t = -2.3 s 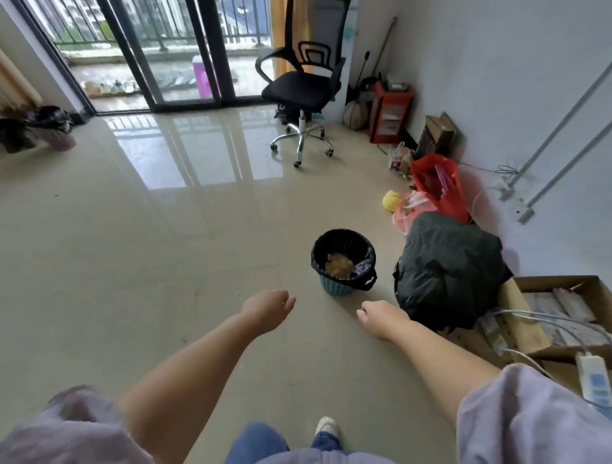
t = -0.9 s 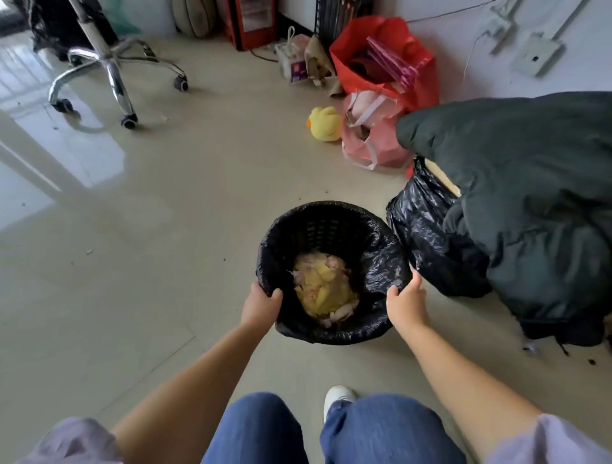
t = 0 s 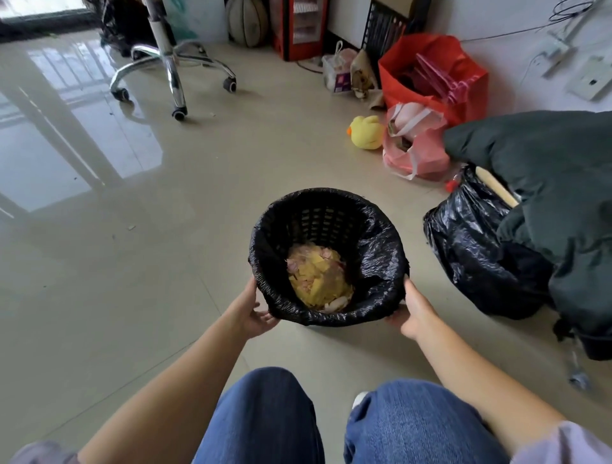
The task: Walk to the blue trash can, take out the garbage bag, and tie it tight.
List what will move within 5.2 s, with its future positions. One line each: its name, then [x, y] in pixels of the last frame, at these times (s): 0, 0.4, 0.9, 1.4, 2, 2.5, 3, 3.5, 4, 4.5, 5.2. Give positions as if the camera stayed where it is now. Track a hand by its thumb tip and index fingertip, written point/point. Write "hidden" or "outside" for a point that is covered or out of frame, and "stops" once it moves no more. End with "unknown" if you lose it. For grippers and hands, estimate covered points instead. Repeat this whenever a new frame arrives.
blue plastic trash basket: [326, 262] [326, 262] [326, 262] [326, 262] [326, 262] [326, 262] [326, 262] [326, 262] [326, 262] [301, 271] [228, 245]
black garbage bag with food scraps: [327, 258] [327, 259] [325, 257] [321, 263] [303, 277] [313, 274] [314, 284] [316, 290] [314, 295] [316, 249] [370, 225]
left hand: [262, 267]/[270, 299] [245, 279]/[238, 275] [258, 260]/[256, 262] [306, 237]/[303, 236] [236, 230]/[265, 243] [266, 224]/[278, 216] [302, 267]/[327, 264] [298, 227]/[317, 226] [276, 246]/[267, 220] [250, 290]/[246, 272] [199, 289]/[187, 282]
right hand: [396, 270]/[382, 283] [403, 263]/[401, 264] [389, 262]/[393, 265] [347, 218]/[344, 219] [329, 268]/[308, 258] [355, 241]/[345, 243] [330, 251]/[318, 245] [339, 274]/[326, 266] [334, 251]/[321, 245] [340, 171]/[327, 165] [393, 127]/[381, 107]

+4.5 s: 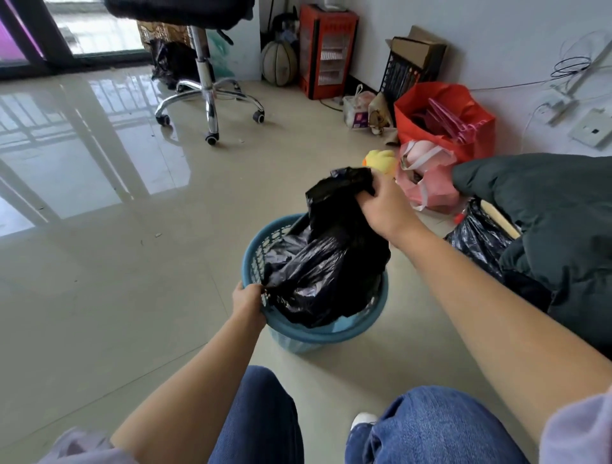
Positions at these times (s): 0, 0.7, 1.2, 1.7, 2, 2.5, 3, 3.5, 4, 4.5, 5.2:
blue plastic trash basket: [311, 285] [247, 251] [252, 246] [246, 246] stops
black garbage bag with food scraps: [327, 256] [375, 239] [335, 314] [342, 306] [354, 302] [356, 293] [364, 280] [353, 321] [358, 328] [353, 339] [340, 351]
left hand: [263, 294]/[261, 277] [218, 288]/[207, 283] [242, 268]/[242, 279] [362, 323]/[348, 293] [303, 257]/[310, 264] [280, 240]/[286, 228] [310, 212]/[340, 187] [378, 225]/[373, 222] [376, 292]/[376, 261] [364, 279]/[372, 289] [311, 318]/[304, 327]
right hand: [352, 189]/[341, 183] [398, 155]/[389, 138] [359, 281]/[354, 275] [364, 276]/[364, 279] [397, 262]/[402, 275] [424, 268]/[436, 257] [451, 206]/[452, 208] [365, 261]/[361, 229] [387, 227]/[357, 243] [385, 286]/[370, 272] [406, 269]/[402, 287]

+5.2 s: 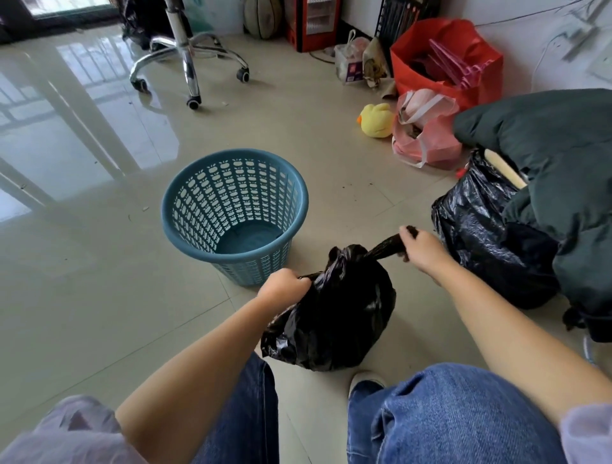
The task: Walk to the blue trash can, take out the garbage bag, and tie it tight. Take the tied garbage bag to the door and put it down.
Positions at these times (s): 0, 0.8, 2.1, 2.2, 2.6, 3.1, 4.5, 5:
black garbage bag with food scraps: [333, 314] [334, 309] [331, 322] [331, 320] [382, 258] outside hidden hidden
left hand: [302, 283]/[295, 293] [267, 292]/[275, 297] [334, 260]/[325, 269] [335, 256]/[324, 267] [379, 210]/[367, 219] outside unknown
right hand: [401, 226]/[397, 246] [437, 243]/[437, 252] [345, 256]/[355, 267] [345, 253]/[358, 266] [396, 208]/[396, 222] outside unknown

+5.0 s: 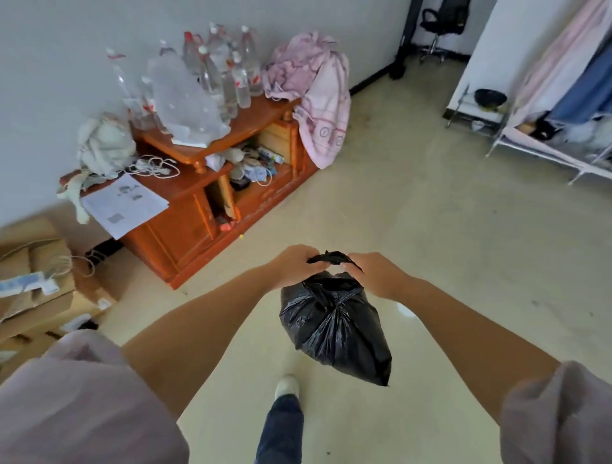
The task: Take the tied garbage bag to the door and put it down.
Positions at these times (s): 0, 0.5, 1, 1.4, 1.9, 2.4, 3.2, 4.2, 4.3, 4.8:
black garbage bag with food scraps: [335, 323] [369, 266] [411, 217] [418, 179] [426, 148] [431, 120] [422, 88] [413, 68] stops
left hand: [328, 262]/[314, 274] [391, 177]/[378, 176] [444, 118]/[435, 115] [451, 87]/[444, 86] [458, 60]/[453, 58] [454, 39]/[449, 41] [442, 13]/[439, 15] [429, 4]/[427, 5] [428, 4]/[427, 3] [417, 6]/[415, 9]
right hand: [344, 263]/[354, 276] [404, 177]/[409, 188] [455, 117]/[459, 126] [461, 86]/[463, 94] [465, 58]/[466, 66] [460, 38]/[462, 42] [446, 14]/[447, 19] [433, 3]/[436, 2] [432, 3]/[435, 4] [422, 2]/[425, 3]

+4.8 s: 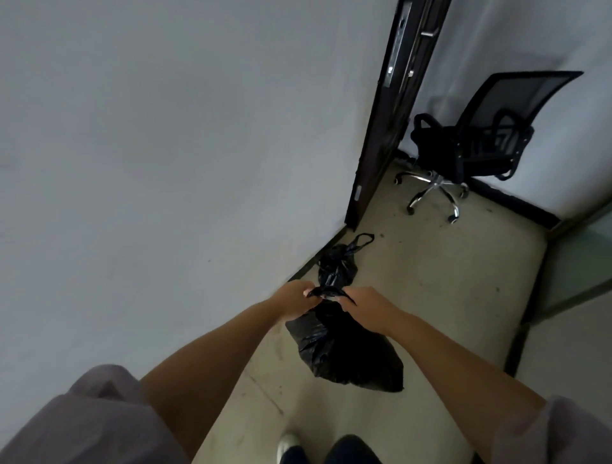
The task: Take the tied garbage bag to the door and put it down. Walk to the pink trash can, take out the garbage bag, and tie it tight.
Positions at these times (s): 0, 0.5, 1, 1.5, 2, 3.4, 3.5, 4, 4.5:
black garbage bag with food scraps: [341, 348] [325, 318] [310, 308] [311, 313] [310, 323] [310, 323] [310, 323] hidden hidden
left hand: [318, 296]/[312, 299] [284, 239]/[287, 232] [258, 240]/[259, 235] [258, 238]/[260, 232] [263, 247]/[269, 232] outside outside unknown
right hand: [340, 295]/[349, 310] [316, 257]/[321, 268] [307, 275]/[310, 283] [303, 287]/[307, 286] [314, 252]/[317, 245] [147, 422]/[140, 412] outside outside unknown

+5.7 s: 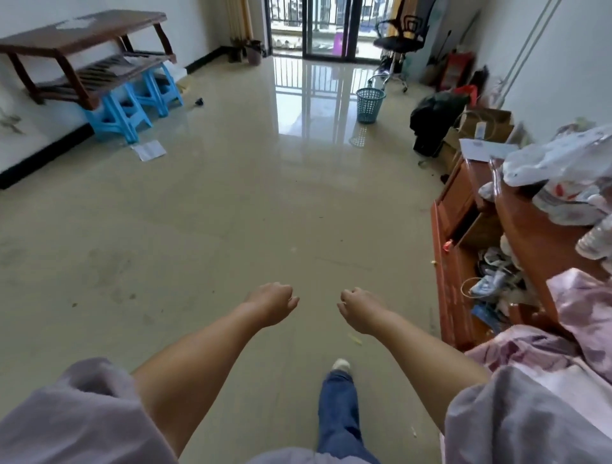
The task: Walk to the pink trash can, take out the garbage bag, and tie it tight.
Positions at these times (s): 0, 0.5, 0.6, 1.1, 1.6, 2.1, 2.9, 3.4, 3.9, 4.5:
left hand: [296, 294]/[283, 302] [310, 170]/[301, 180] [308, 156]/[300, 166] [300, 107]/[295, 115] [292, 72]/[288, 80] [280, 48]/[276, 54] [268, 29]/[265, 34] [255, 16]/[253, 21] [247, 9]/[245, 13] [242, 2]/[240, 5]
right hand: [339, 300]/[345, 302] [337, 171]/[342, 177] [332, 157]/[337, 162] [320, 107]/[323, 113] [312, 68]/[314, 73] [297, 49]/[300, 54] [280, 28]/[283, 33] [266, 17]/[269, 22] [260, 11]/[262, 15] [255, 5]/[257, 9]

